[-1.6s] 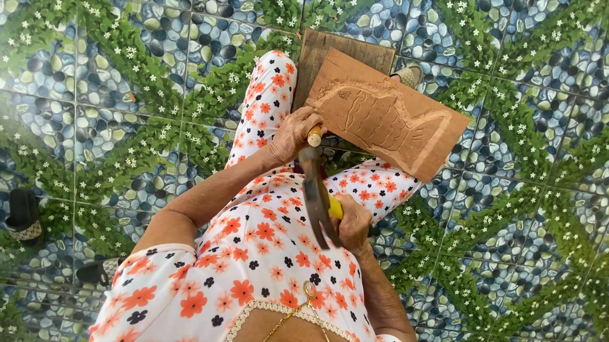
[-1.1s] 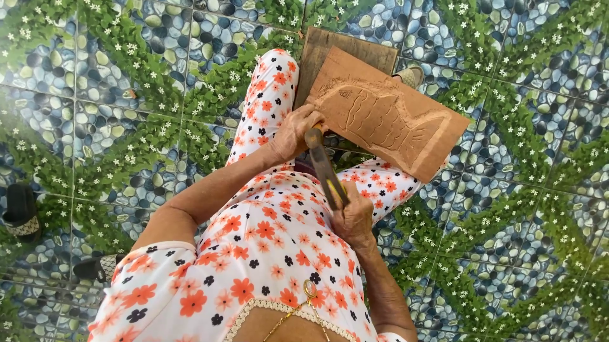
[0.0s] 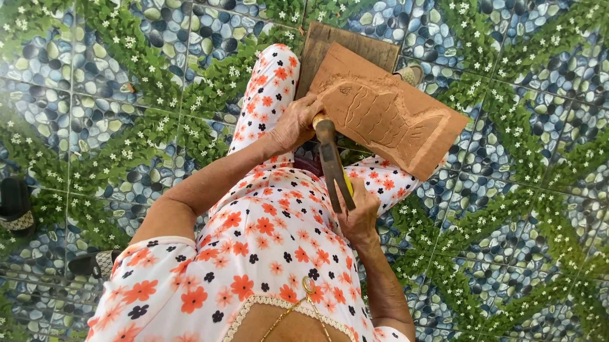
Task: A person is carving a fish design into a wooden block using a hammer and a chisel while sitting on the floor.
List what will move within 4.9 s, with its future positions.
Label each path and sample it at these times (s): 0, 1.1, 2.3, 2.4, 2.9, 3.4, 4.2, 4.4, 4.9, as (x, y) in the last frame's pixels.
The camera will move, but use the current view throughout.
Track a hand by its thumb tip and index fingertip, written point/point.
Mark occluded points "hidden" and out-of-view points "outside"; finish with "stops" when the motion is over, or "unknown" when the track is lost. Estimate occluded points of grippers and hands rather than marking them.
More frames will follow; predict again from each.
claw hammer with yellow and black handle: (344, 182) (322, 205) (324, 199) (323, 205) (321, 201) (325, 210) (326, 208) (325, 194) (329, 208)
chisel with wooden handle: (318, 117) (312, 136) (313, 135) (312, 134) (314, 133) stops
left hand: (328, 117)/(322, 116) (323, 134)/(319, 126) (324, 131)/(315, 131) (325, 131)/(318, 129) (326, 130)/(319, 129) (326, 125)/(318, 127) stops
right hand: (336, 187)/(342, 188) (323, 209)/(326, 204) (325, 206)/(329, 199) (322, 210)/(327, 204) (322, 206)/(327, 203) (325, 212)/(326, 207) (325, 211)/(329, 206) (326, 199)/(332, 198) (328, 208)/(330, 205)

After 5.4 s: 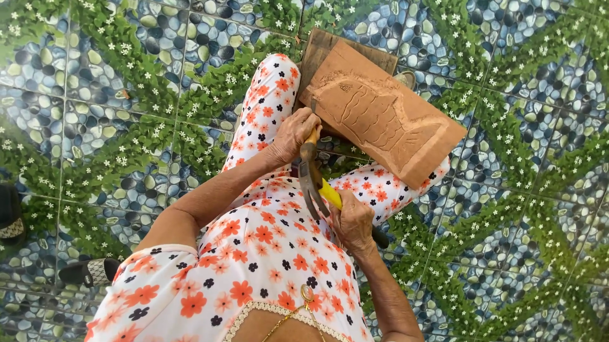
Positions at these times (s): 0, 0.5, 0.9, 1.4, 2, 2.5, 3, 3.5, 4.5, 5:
claw hammer with yellow and black handle: (329, 194) (330, 205) (324, 213) (345, 185) (439, 157) (450, 156) (461, 136) (478, 116) (453, 111) (448, 112)
chisel with wooden handle: (312, 131) (311, 131) (311, 130) (311, 126) (287, 90) (348, 61) (358, 58) (359, 32) (324, 69) (332, 56)
wooden block with fish carving: (383, 114) (383, 114) (383, 114) (383, 114) (378, 108) (380, 112) (382, 107) (383, 102) (382, 92) (388, 90)
left hand: (322, 125)/(316, 125) (321, 124)/(316, 124) (319, 121)/(315, 122) (320, 119)/(315, 118) (306, 85)/(304, 86) (352, 63)/(357, 57) (371, 63)/(355, 58) (365, 36)/(370, 37) (341, 78)/(337, 78) (343, 67)/(346, 63)
right hand: (331, 200)/(336, 198) (329, 211)/(333, 208) (326, 213)/(328, 210) (339, 191)/(346, 187) (425, 154)/(433, 157) (433, 156)/(452, 155) (441, 139)/(442, 146) (457, 124)/(461, 131) (436, 122)/(440, 125) (433, 126)/(440, 125)

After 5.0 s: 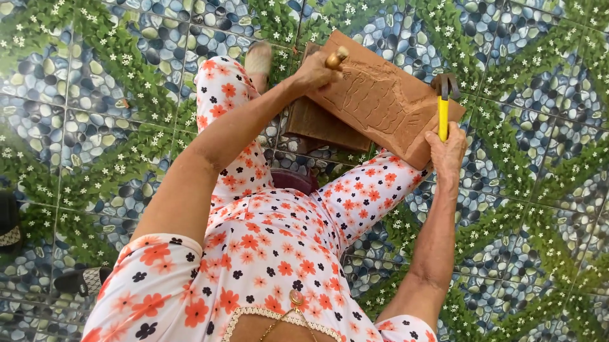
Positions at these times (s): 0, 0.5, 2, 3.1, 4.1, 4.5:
chisel with wooden handle: (327, 65) (338, 44) (316, 53) (301, 91) (308, 96) (306, 102)
wooden block with fish carving: (383, 98) (378, 96) (371, 110) stops
left hand: (339, 76)/(341, 72) (335, 47)/(345, 51) (336, 58)/(333, 62) (327, 90)/(311, 97) (333, 99)/(318, 108) (332, 106)/(319, 114)

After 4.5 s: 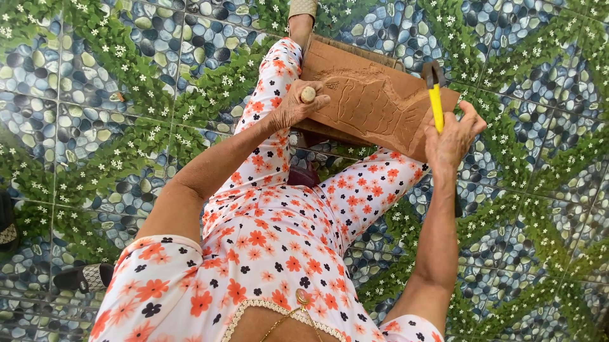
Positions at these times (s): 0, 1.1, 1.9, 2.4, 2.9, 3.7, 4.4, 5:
claw hammer with yellow and black handle: (436, 108) (336, 204) (343, 216) (342, 201) (346, 199) (355, 208) (346, 197) (342, 186)
chisel with wooden handle: (306, 96) (314, 140) (317, 137) (321, 136) (323, 135) (321, 128) (320, 132) (313, 121)
left hand: (332, 100)/(320, 109) (337, 135)/(318, 141) (337, 143)/(322, 142) (342, 142)/(327, 143) (343, 137)/(329, 140) (339, 118)/(320, 130) (344, 131)/(329, 136) (339, 130)/(324, 133)
right hand: (432, 128)/(437, 124) (330, 207)/(336, 205) (332, 218)/(336, 213) (335, 205)/(340, 203) (338, 201)/(343, 202) (345, 196)/(346, 198) (339, 200)/(343, 200) (337, 192)/(342, 189)

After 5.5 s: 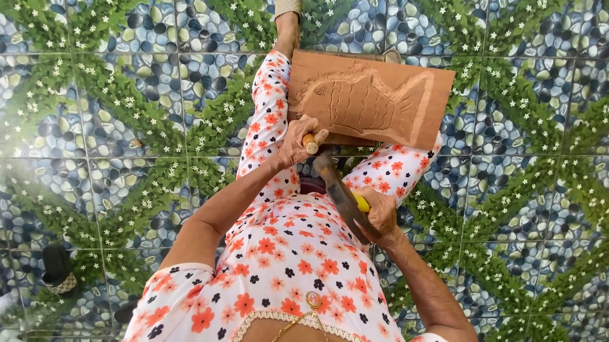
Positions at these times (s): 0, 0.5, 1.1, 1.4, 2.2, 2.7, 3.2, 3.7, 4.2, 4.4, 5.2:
claw hammer with yellow and black handle: (359, 202) (353, 202) (359, 200) (357, 202) (360, 217) (363, 214) (357, 202) (362, 215) (362, 211) (358, 200) (392, 154)
chisel with wooden handle: (307, 138) (309, 140) (312, 145) (315, 146) (315, 149) (314, 148) (316, 148) (319, 148) (320, 148) (319, 145) (244, 101)
left hand: (332, 140)/(320, 145) (333, 141)/(321, 147) (335, 143)/(322, 149) (335, 145)/(324, 150) (333, 144)/(320, 149) (330, 137)/(315, 148) (333, 141)/(321, 148) (334, 144)/(325, 149) (337, 142)/(326, 145) (335, 137)/(323, 145) (262, 84)/(261, 100)
right hand: (346, 207)/(349, 199) (350, 207)/(354, 204) (358, 204)/(363, 202) (355, 208)/(360, 205) (350, 218)/(355, 215) (352, 218)/(359, 214) (352, 208)/(358, 205) (353, 218)/(357, 214) (352, 216)/(358, 212) (350, 204)/(357, 204) (378, 163)/(382, 166)

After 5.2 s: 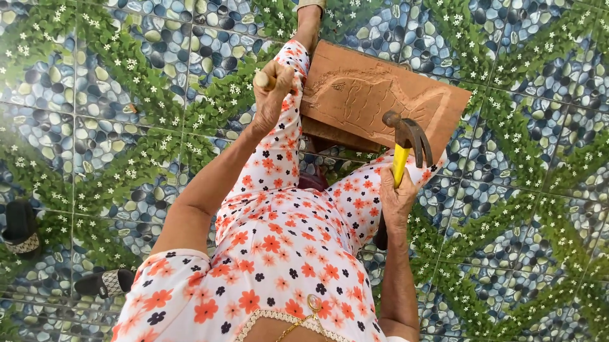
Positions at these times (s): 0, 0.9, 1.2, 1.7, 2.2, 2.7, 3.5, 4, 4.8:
claw hammer with yellow and black handle: (400, 163) (391, 164) (391, 164) (395, 160) (398, 159) (415, 160) (439, 132) (397, 145) (377, 137)
chisel with wooden handle: (268, 84) (297, 95) (302, 99) (297, 99) (254, 39) (316, 82) (316, 78) (316, 76) (323, 65)
wooden block with fish carving: (383, 103) (383, 103) (383, 103) (383, 103) (383, 103) (374, 103) (365, 98) stops
left hand: (291, 69)/(285, 86) (307, 105)/(302, 100) (306, 109)/(305, 105) (305, 103)/(305, 102) (292, 49)/(266, 38) (326, 78)/(326, 76) (322, 82)/(326, 73) (324, 82)/(325, 76) (353, 72)/(344, 65)
right hand: (385, 170)/(387, 173) (378, 169)/(377, 175) (379, 168)/(377, 175) (382, 164)/(381, 174) (387, 165)/(384, 167) (400, 164)/(398, 166) (426, 130)/(431, 133) (395, 146)/(383, 148) (375, 140)/(367, 141)

